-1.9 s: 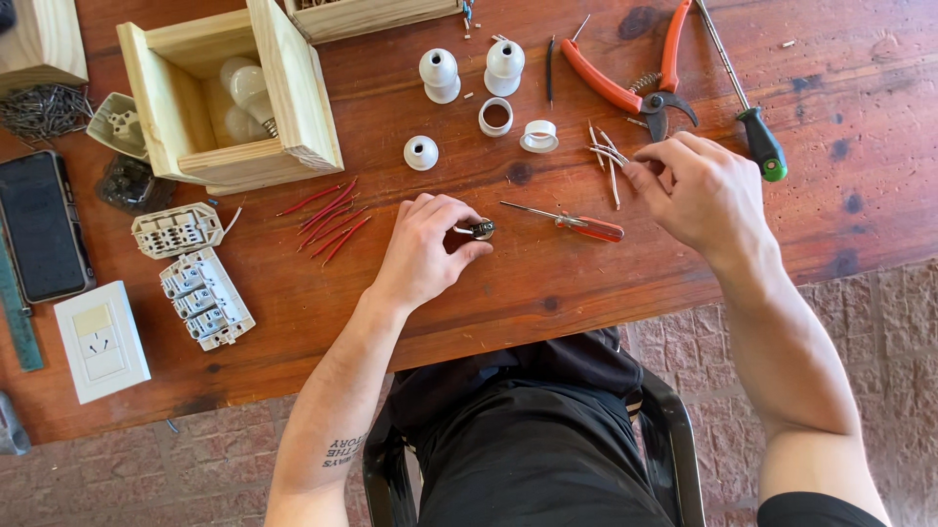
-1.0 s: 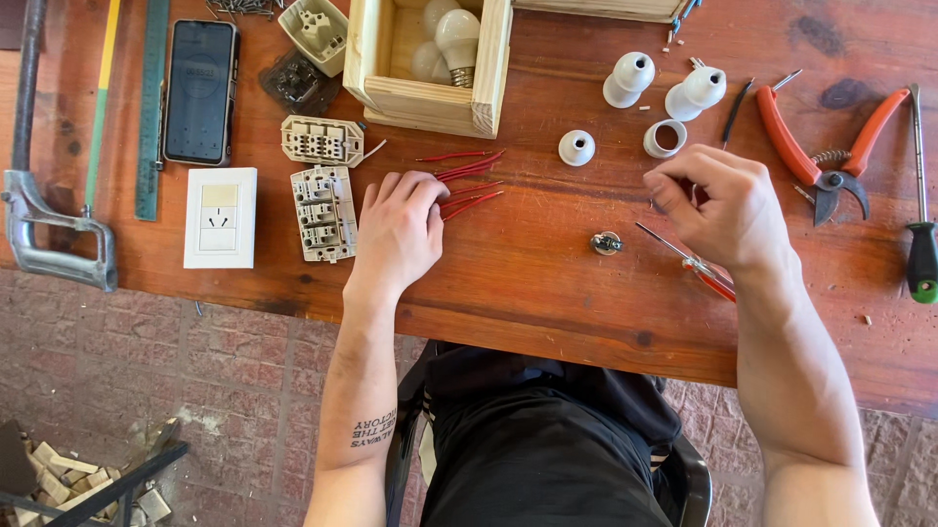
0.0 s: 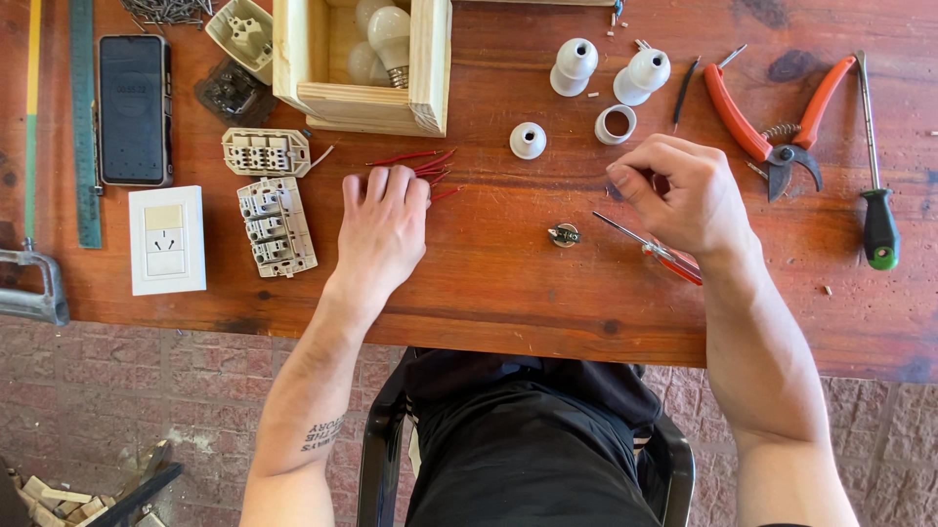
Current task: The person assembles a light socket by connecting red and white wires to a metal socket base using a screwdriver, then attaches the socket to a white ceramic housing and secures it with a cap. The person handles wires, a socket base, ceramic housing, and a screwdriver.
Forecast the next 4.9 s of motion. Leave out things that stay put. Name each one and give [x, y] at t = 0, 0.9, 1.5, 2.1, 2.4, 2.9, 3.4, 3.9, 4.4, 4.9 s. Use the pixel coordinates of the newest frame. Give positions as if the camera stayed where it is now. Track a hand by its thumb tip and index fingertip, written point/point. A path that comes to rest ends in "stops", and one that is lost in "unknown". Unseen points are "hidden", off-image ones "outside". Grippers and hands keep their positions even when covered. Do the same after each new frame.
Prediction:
left hand: [424, 200]/[416, 202] [544, 163]/[550, 158] [540, 157]/[539, 156] [546, 168]/[545, 167] [548, 167]/[546, 164] [545, 163]/[541, 162] [550, 169]/[546, 167] stops
right hand: [612, 164]/[614, 174] [598, 178]/[599, 174] [607, 178]/[603, 173] [597, 181]/[596, 179] [599, 174]/[601, 171] [595, 177]/[598, 171] [598, 185]/[603, 175] [599, 189]/[604, 179] [600, 176]/[603, 170] [597, 175]/[601, 168]

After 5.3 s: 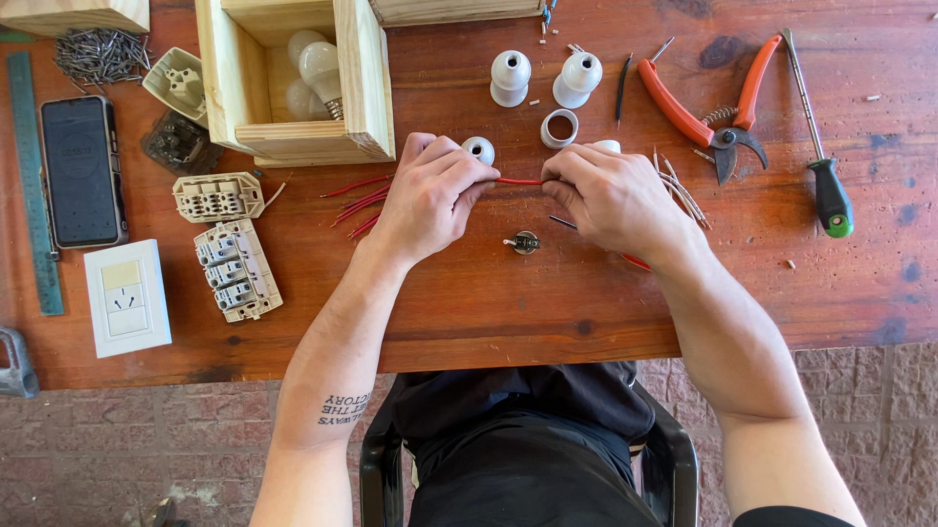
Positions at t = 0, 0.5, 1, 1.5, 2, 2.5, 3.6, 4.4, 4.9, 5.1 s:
short red wire: [519, 181] [517, 176] [524, 166] [574, 184] [542, 226] [550, 232] [546, 230] [547, 226] [542, 226] [540, 231]
left hand: [496, 180]/[494, 180] [487, 176]/[486, 174] [500, 180]/[500, 160] [508, 206]/[511, 178] [520, 259]/[519, 226] [528, 258]/[520, 223] [530, 248]/[525, 222] [524, 243]/[514, 225] stops
right hand: [545, 184]/[550, 177] [548, 177]/[553, 172] [533, 183]/[528, 161] [543, 207]/[546, 198] [531, 239]/[529, 229] [534, 240]/[529, 235] [542, 238]/[531, 232] [540, 233]/[546, 227] stops

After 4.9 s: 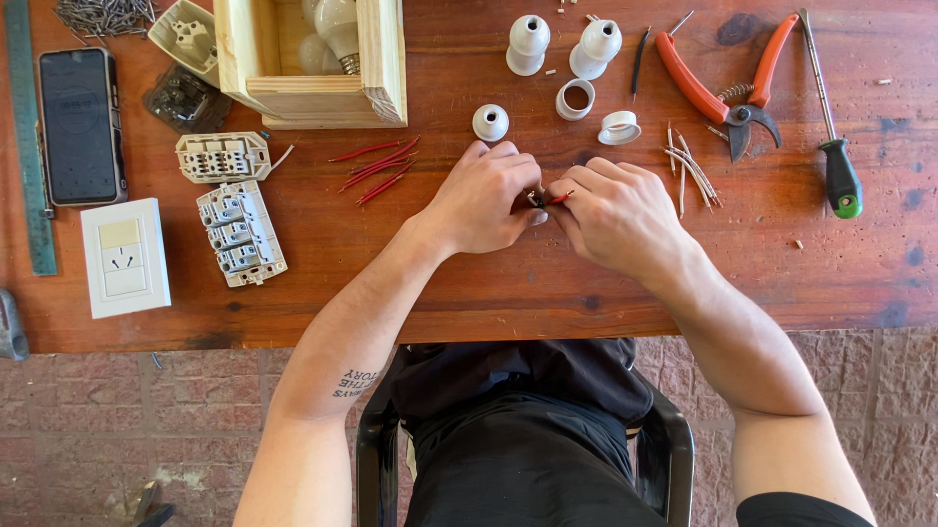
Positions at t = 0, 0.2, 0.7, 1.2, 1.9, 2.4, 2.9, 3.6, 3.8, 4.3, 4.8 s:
left hand: [538, 215]/[530, 198] [539, 215]/[531, 200] [538, 217]/[532, 201] [537, 215]/[530, 200] [546, 218]/[543, 193] [555, 206]/[553, 202] [549, 205]/[548, 199] stops
right hand: [556, 205]/[560, 201] [553, 206]/[558, 204] [560, 217]/[562, 195] [554, 207]/[554, 205] [613, 234]/[621, 200] [625, 227]/[623, 211] [620, 217]/[616, 203] [621, 226]/[617, 209] [621, 222]/[621, 193] [626, 214]/[619, 198] [622, 212]/[623, 193]

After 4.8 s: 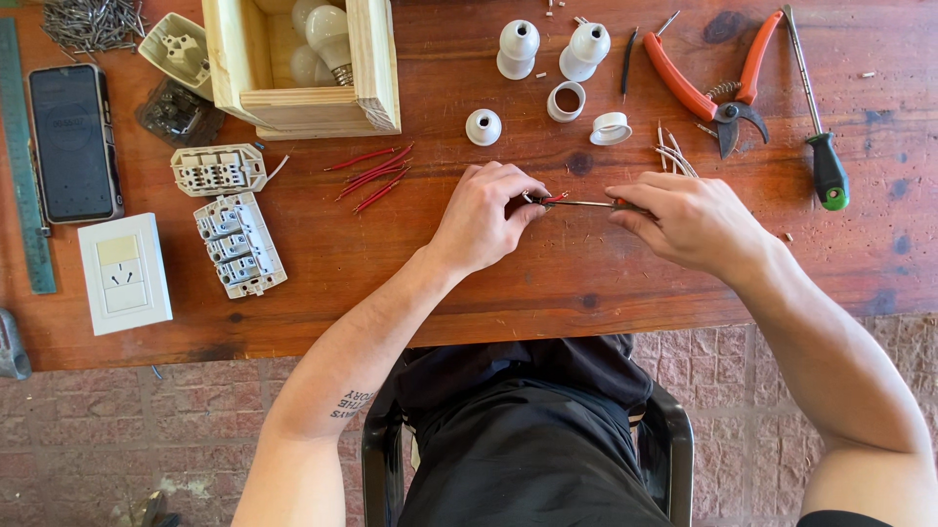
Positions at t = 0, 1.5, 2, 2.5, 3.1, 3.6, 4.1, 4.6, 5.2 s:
small red-handled screwdriver: [613, 205] [603, 194] [575, 207] [572, 214] [650, 194] [620, 200] stops
right hand: [614, 213]/[615, 195] [595, 207]/[595, 187] [546, 204]/[545, 200] [554, 208]/[548, 204] [644, 217]/[638, 164] [625, 207]/[619, 193] [627, 218]/[627, 194] [626, 208]/[624, 189] [628, 218]/[623, 195]

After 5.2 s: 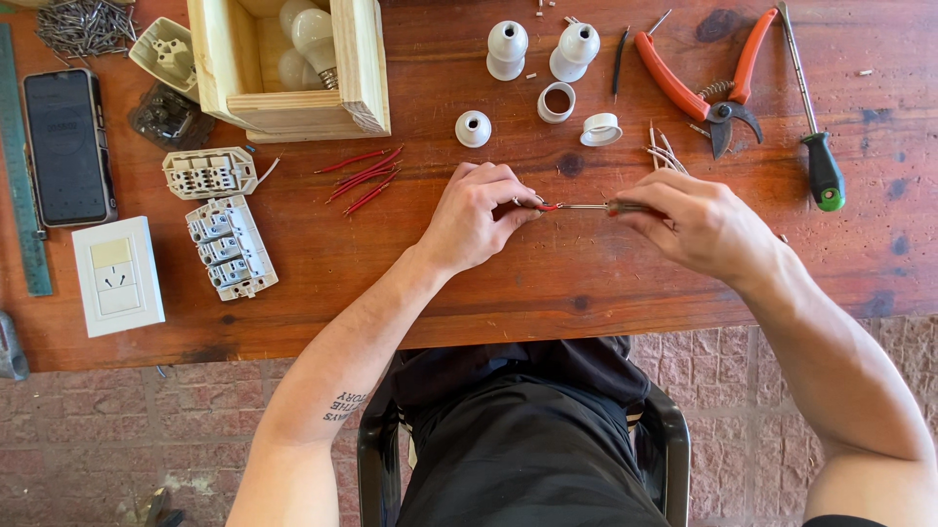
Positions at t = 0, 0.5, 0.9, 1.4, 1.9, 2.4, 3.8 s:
right hand: [619, 220]/[615, 196] [621, 228]/[622, 202] [615, 224]/[617, 197] [608, 211]/[611, 199] [615, 223]/[615, 198] [608, 213]/[609, 196] [592, 227]/[599, 210]

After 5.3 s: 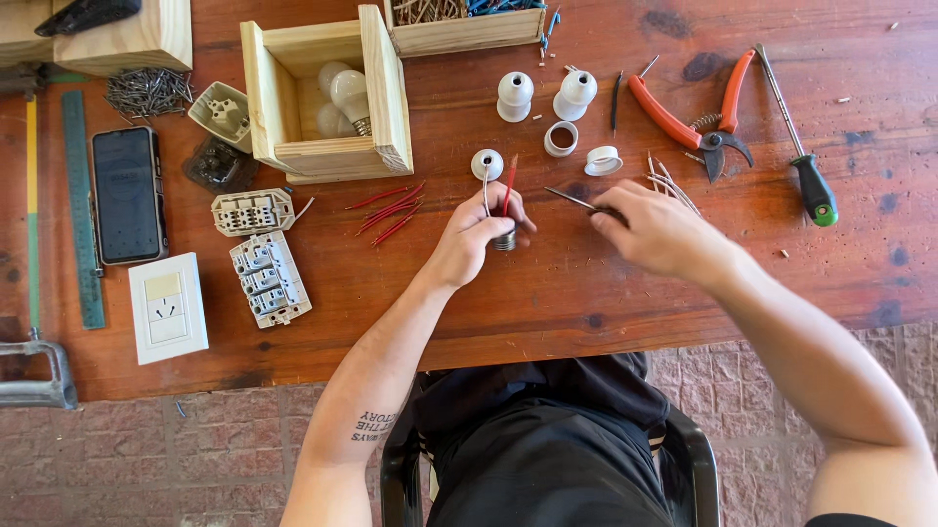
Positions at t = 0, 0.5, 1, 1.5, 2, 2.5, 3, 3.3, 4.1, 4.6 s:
metal socket base with white wire: [503, 236] [486, 247] [521, 204] [487, 199] [484, 189] [480, 210] [491, 208] [490, 207] hidden hidden
short red wire: [509, 187] [498, 203] [520, 152] [471, 137] [458, 129] [498, 173] [530, 195] [536, 177] [536, 183] hidden
white socket cap with hole: [487, 165] [487, 165] [487, 165] [508, 166] [530, 166] [554, 167] [558, 175] [564, 162] [546, 182] [542, 186]
left hand: [514, 221]/[523, 221] [487, 189]/[487, 243] [510, 167]/[537, 170] [477, 198]/[482, 169] [485, 202]/[489, 147] [480, 176]/[508, 216] [511, 191]/[515, 224] [516, 179]/[513, 204] [516, 192]/[506, 203] [513, 193]/[512, 196]
right hand: [595, 220]/[594, 205] [571, 217]/[580, 186] [543, 189]/[539, 151] [591, 142]/[594, 130] [504, 181]/[490, 140] [557, 195]/[557, 146] [573, 194]/[558, 148] [586, 170]/[570, 144] [568, 184]/[555, 159] [543, 209]/[546, 164]

